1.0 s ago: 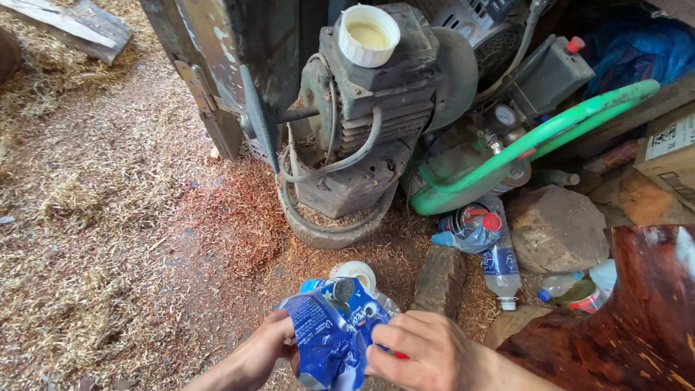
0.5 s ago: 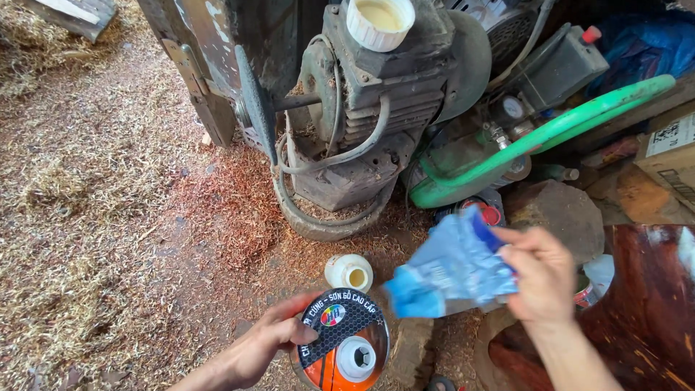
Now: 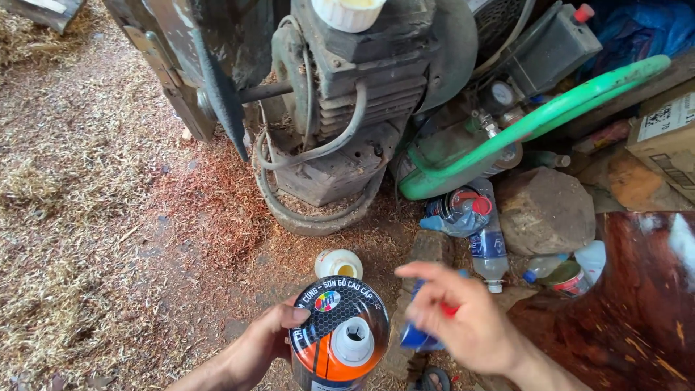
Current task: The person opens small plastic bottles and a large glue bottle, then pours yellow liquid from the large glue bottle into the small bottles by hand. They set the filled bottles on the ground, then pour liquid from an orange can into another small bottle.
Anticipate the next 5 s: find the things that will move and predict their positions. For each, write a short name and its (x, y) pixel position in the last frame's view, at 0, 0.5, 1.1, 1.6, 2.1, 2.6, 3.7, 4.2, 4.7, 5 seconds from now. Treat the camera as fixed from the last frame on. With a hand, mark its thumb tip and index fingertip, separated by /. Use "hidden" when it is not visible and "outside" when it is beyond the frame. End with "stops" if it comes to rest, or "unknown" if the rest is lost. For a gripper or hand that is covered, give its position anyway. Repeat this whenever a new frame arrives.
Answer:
orange can with black top and white spout: (339, 335) (339, 348) (340, 359) (337, 373) (345, 349) (345, 358) (279, 337) (256, 327) (214, 319) (198, 274)
small white plastic bottle: (338, 266) (338, 266) (338, 266) (338, 266) (338, 266) (338, 266) (338, 266) (338, 274) (349, 289) (429, 278)
blue Oreo wrapper: (429, 320) (402, 306) (586, 303) (406, 317) (429, 295) (452, 338) (486, 296) (432, 290) (426, 283) (447, 280)
left hand: (302, 312)/(323, 301) (309, 337)/(319, 302) (318, 362)/(335, 306) (335, 354)/(338, 328) (332, 350)/(334, 305) (313, 365)/(329, 294) (247, 337)/(267, 279) (218, 324)/(226, 280) (168, 320)/(189, 277) (154, 272)/(176, 241)
right hand: (418, 316)/(403, 276) (366, 388)/(363, 355) (465, 277)/(469, 255) outside (369, 366)/(398, 366) (443, 313)/(436, 304) (403, 319)/(394, 267) (340, 310)/(355, 243) (354, 336)/(365, 250) (422, 330)/(428, 235)

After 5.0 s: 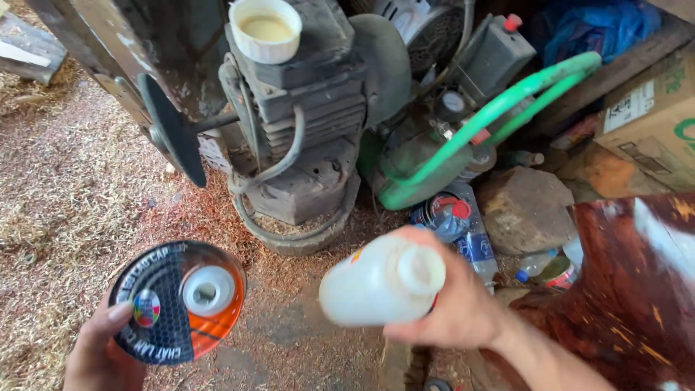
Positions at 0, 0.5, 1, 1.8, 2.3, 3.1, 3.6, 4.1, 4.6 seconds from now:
orange can with black top and white spout: (177, 303) (193, 277) (164, 248) (122, 256) (139, 268) (208, 291) (205, 283) stops
small white plastic bottle: (380, 282) (444, 213) outside hidden hidden (315, 315) (307, 308) stops
blue Oreo wrapper: (415, 283) (452, 269) outside outside outside (397, 293) (402, 287) (401, 292) (405, 295)
left hand: (130, 305)/(154, 272) (139, 279)/(171, 250) (95, 260)/(130, 242) (50, 275)/(84, 261) (60, 284)/(100, 266) (204, 306)/(152, 246) (219, 313)/(148, 244) (216, 311)/(135, 239) (216, 307)/(126, 240)
right hand: (391, 335)/(391, 241) (426, 255)/(436, 164) unknown

